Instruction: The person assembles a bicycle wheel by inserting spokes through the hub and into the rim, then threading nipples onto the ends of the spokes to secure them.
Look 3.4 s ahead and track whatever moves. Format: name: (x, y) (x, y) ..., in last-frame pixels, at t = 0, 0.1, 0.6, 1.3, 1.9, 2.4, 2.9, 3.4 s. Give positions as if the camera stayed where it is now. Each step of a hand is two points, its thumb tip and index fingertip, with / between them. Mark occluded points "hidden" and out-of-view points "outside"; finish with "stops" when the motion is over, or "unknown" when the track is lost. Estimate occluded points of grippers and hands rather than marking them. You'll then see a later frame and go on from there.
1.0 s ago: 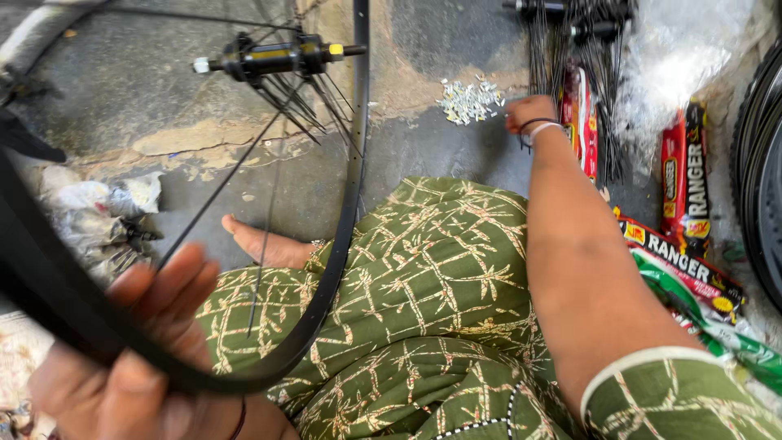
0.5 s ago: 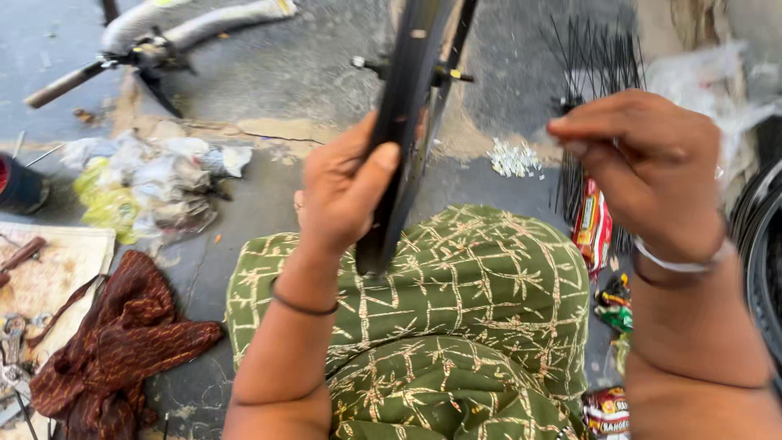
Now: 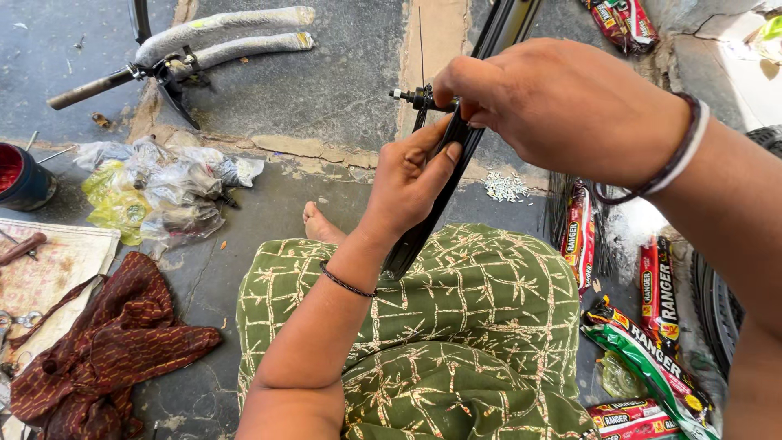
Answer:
black bicycle wheel with hub and spokes: (462, 128) (454, 127) (448, 128) (449, 126) (439, 145) (430, 168) (442, 166) (451, 104)
small silver spoke nipple: (456, 103) (445, 99) hidden hidden hidden hidden hidden (436, 130)
left hand: (455, 151)/(463, 124) (450, 149)/(457, 119) (445, 147)/(451, 114) (446, 148)/(437, 163) (438, 152)/(441, 149) (422, 159)/(417, 161) (437, 148)/(436, 143) (433, 134)/(417, 107)
right hand: (467, 117)/(452, 89) (461, 115)/(442, 89) (463, 115)/(426, 97) (445, 142)/(437, 126) (442, 131)/(435, 114) (434, 141)/(445, 124) (466, 128)/(472, 115) (439, 133)/(428, 139)

